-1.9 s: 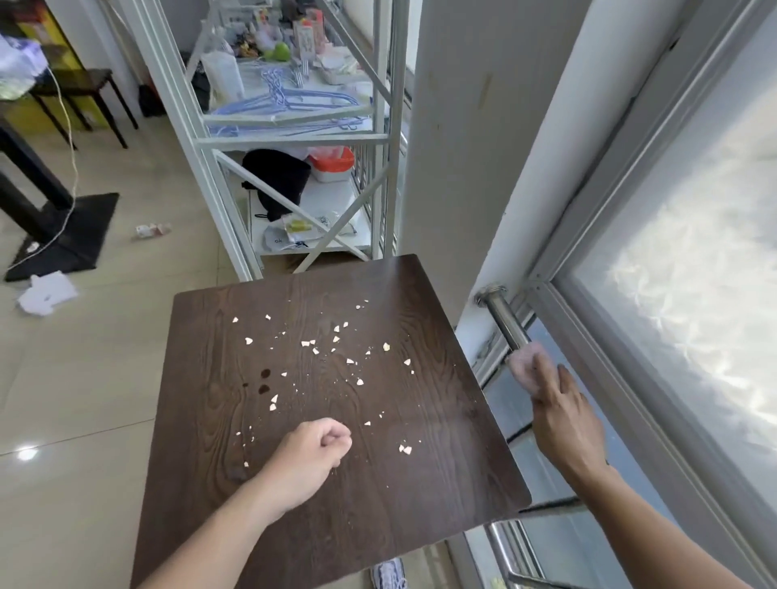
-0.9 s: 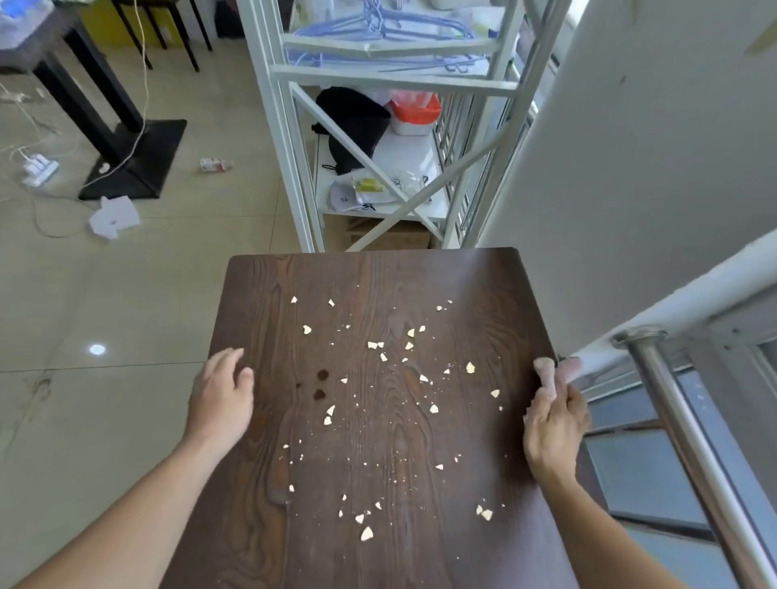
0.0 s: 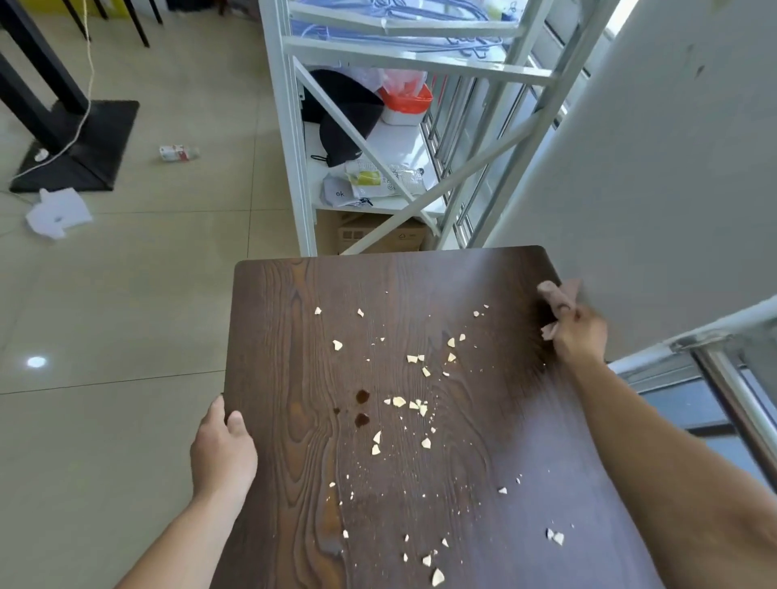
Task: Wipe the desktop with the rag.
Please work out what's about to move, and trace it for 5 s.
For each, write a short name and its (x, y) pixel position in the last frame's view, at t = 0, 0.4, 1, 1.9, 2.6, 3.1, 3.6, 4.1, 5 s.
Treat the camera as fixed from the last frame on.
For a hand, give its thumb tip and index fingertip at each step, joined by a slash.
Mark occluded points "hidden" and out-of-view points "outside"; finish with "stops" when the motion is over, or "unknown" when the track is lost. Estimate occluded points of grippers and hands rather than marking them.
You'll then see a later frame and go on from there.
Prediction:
pink rag: (559, 302) (422, 330) (356, 280) (484, 353) (535, 420) (584, 513) (581, 538) (461, 520) (350, 394)
pale shell-like debris: (413, 407) (409, 409) (402, 400) (403, 403) (377, 423) (376, 424) (381, 437) (349, 405) (323, 418)
left hand: (227, 416)/(215, 399) (225, 416)/(213, 398) (225, 414)/(214, 396) (227, 416)/(214, 398) (226, 417)/(216, 401) (228, 416)/(215, 401) (229, 415)/(215, 400) (188, 401)/(175, 386) (201, 416)/(189, 400)
right hand: (566, 303)/(541, 313) (438, 342)/(424, 344) (374, 289)/(366, 293) (504, 377)/(486, 369) (550, 449)/(532, 428) (591, 562)/(579, 524) (587, 535)/(568, 518) (445, 532)/(448, 483) (346, 414)/(339, 396)

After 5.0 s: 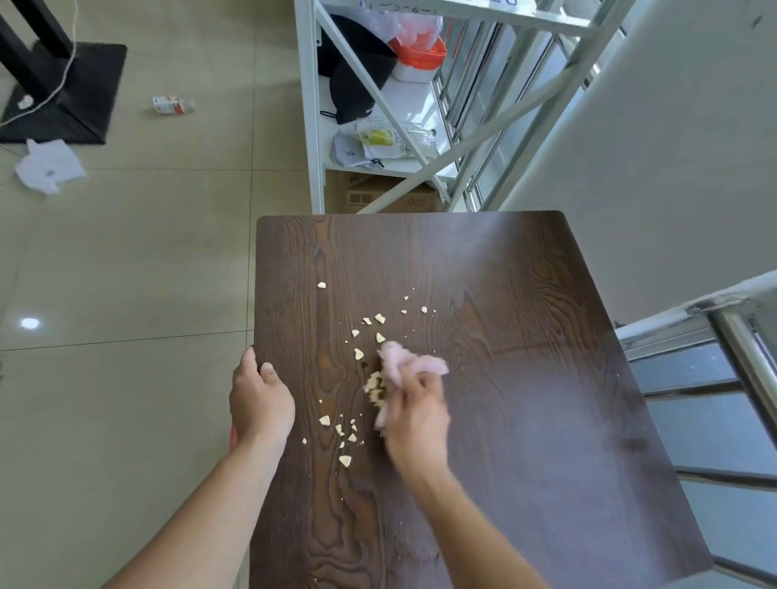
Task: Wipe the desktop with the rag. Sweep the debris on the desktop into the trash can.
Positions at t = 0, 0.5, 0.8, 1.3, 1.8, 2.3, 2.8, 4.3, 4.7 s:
pink rag: (407, 370) (509, 305) (410, 323) (342, 284) (464, 298) (396, 348) (412, 465) (263, 427) (364, 438)
pale shell-like debris: (368, 389) (381, 399) (379, 396) (376, 396) (378, 394) (364, 407) (370, 400) (264, 453) (253, 478)
left hand: (260, 367)/(247, 350) (270, 398)/(274, 372) (265, 445)/(284, 405) (254, 514)/(269, 474) (253, 532)/(271, 500) (251, 535)/(269, 496) (247, 537)/(263, 496) (247, 532)/(257, 498) (246, 535)/(256, 499)
right hand: (399, 389)/(393, 370) (504, 311)/(495, 319) (416, 338)/(406, 338) (370, 304)/(343, 289) (473, 309)/(454, 295) (404, 358)/(390, 344) (396, 484)/(406, 472) (277, 456)/(267, 450) (371, 454)/(350, 436)

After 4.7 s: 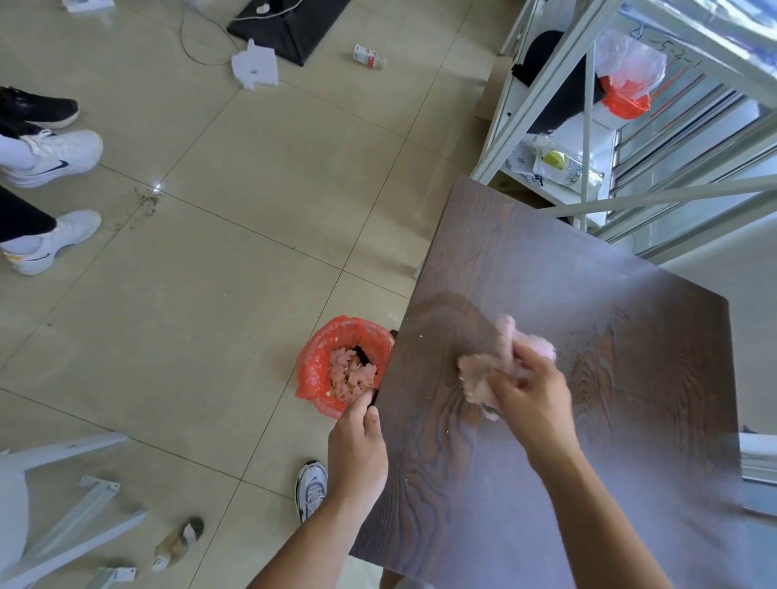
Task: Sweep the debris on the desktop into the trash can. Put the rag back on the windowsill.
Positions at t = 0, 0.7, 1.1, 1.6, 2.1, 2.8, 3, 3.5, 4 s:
pink rag: (501, 362) (418, 335) (476, 349) (424, 409) (455, 321) (344, 323) (376, 317) (543, 407) outside
left hand: (367, 407)/(372, 386) (366, 410)/(380, 386) (369, 411)/(381, 389) (359, 414)/(373, 394) (360, 413)/(379, 397) (361, 420)/(375, 397) (357, 422)/(372, 401) (372, 420)/(394, 404) (483, 402)/(475, 378)
right hand: (502, 378)/(491, 356) (407, 343)/(408, 339) (481, 374)/(473, 348) (411, 406)/(412, 414) (460, 327)/(452, 319) (393, 323)/(383, 336) (398, 330)/(388, 343) (579, 413)/(546, 405) outside

